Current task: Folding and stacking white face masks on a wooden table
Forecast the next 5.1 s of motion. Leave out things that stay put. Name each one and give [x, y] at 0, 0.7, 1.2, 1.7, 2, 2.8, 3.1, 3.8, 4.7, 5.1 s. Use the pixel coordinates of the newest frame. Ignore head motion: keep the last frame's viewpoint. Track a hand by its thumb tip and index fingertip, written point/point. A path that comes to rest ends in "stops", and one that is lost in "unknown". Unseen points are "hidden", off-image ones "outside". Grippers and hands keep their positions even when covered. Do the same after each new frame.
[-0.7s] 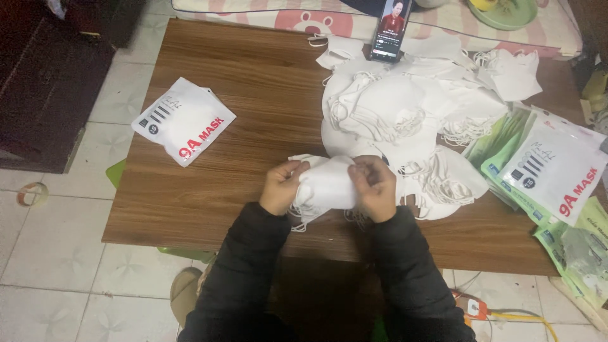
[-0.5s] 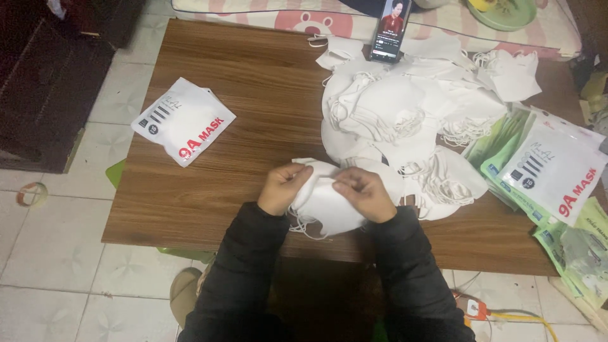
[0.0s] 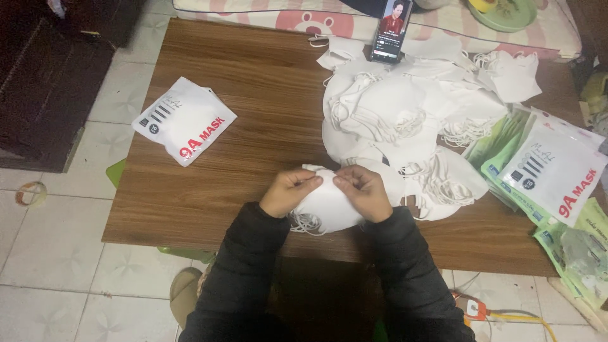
stack of folded white masks: [323, 199] [259, 148] [253, 149] [297, 188] [300, 190] [268, 155] [270, 153] [297, 171] [292, 168] [305, 180]
white face mask: hidden hidden hidden hidden hidden [302, 203] [303, 203] [310, 197] [325, 184] [311, 183]
left hand: [324, 182]/[326, 180] [232, 140]/[237, 141] [237, 141]/[240, 141] [295, 170]/[295, 165] [302, 173]/[301, 169] [256, 141]/[255, 141] [257, 145]/[256, 145] [297, 164]/[293, 159] [285, 153]/[284, 152] [298, 156]/[299, 155]
right hand: [334, 179]/[335, 175] [310, 196]/[316, 179] [308, 187]/[312, 186] [323, 180]/[325, 177] [319, 178]/[320, 176] [306, 202]/[314, 184] [309, 200]/[314, 189] [315, 188]/[320, 181] [329, 164]/[328, 164] [328, 168]/[330, 169]

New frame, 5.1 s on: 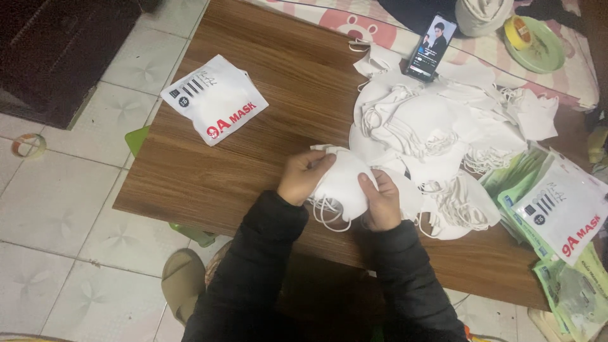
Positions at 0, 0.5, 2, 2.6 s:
small pile of white masks: [401, 193] [383, 200] [455, 170] [456, 164]
right hand: [363, 173]/[363, 174] [370, 180]/[382, 166] [461, 168]/[459, 153] [445, 169]/[463, 149]

